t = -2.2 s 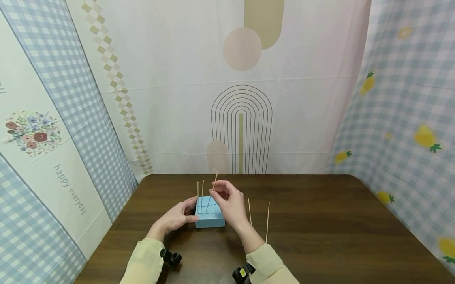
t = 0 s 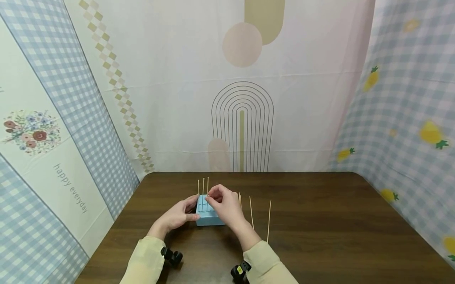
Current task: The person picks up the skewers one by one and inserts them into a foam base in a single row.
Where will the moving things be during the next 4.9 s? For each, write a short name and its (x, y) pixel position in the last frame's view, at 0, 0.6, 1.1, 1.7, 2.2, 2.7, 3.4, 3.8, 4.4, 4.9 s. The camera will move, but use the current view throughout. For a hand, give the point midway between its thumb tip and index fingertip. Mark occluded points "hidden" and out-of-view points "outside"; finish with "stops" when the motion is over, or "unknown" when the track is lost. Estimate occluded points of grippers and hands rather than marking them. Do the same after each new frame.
right hand: (209, 196) (209, 197) (209, 197) (212, 197) (215, 196) (224, 197) (248, 198) (268, 205) (269, 212) (271, 214)

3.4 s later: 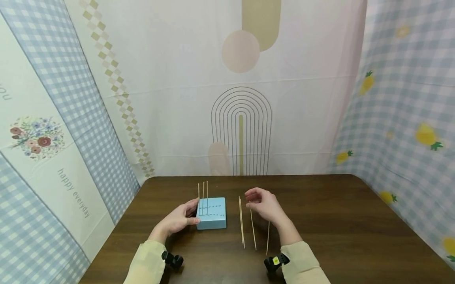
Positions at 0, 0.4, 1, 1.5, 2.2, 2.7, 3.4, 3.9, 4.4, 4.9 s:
thin wooden skewer: (268, 229) (268, 229) (269, 228) (271, 228) (274, 224) (267, 215) (246, 196) (237, 187) (219, 192) (217, 194)
right hand: (248, 201) (267, 207) (269, 215) (270, 216) (274, 212) (265, 202) (250, 189) (235, 186) (219, 189) (216, 191)

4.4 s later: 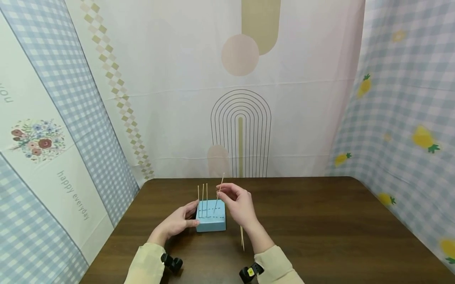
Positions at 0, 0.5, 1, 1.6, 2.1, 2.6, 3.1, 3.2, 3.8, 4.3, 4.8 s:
thin wooden skewer: (219, 193) (217, 195) (217, 195) (216, 197) (214, 198) stops
right hand: (219, 190) (216, 192) (217, 192) (216, 194) (215, 196) (213, 196) (213, 197) stops

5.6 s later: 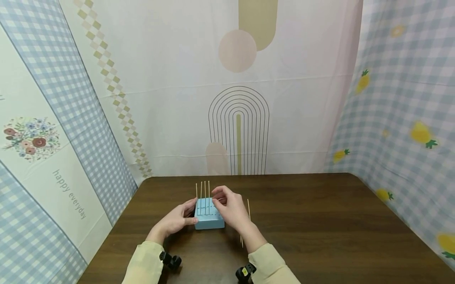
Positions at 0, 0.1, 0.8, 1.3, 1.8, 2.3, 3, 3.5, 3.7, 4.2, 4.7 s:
thin wooden skewer: (250, 218) (250, 218) (250, 218) (250, 218) (250, 218) (252, 225) (254, 223) (255, 221) (255, 220) (252, 209) (248, 203)
right hand: (214, 196) (215, 196) (230, 198) (249, 205) (251, 213) (251, 214) (253, 213) (253, 210) (253, 208) (248, 197) (245, 191)

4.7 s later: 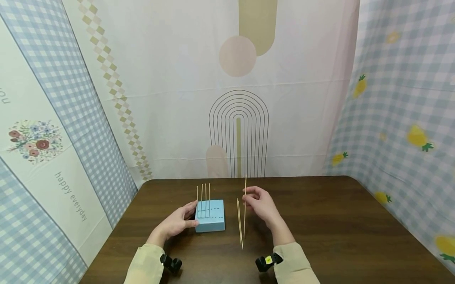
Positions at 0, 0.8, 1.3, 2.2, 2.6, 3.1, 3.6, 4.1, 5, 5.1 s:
thin wooden skewer: (245, 206) (235, 196) (230, 193) (222, 196) (222, 196) (221, 197) (216, 198) stops
right hand: (245, 194) (238, 187) (231, 188) (224, 191) (223, 191) (221, 193) (217, 195) (215, 195) (213, 200) (213, 200)

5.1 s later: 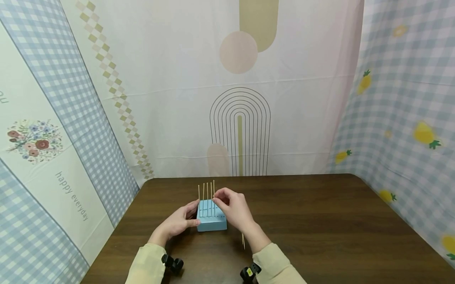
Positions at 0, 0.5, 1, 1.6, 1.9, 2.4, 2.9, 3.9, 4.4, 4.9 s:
right hand: (215, 199) (215, 199) (215, 200) (215, 200) (215, 201) (215, 199) (218, 198) (243, 213) (246, 214) (248, 213)

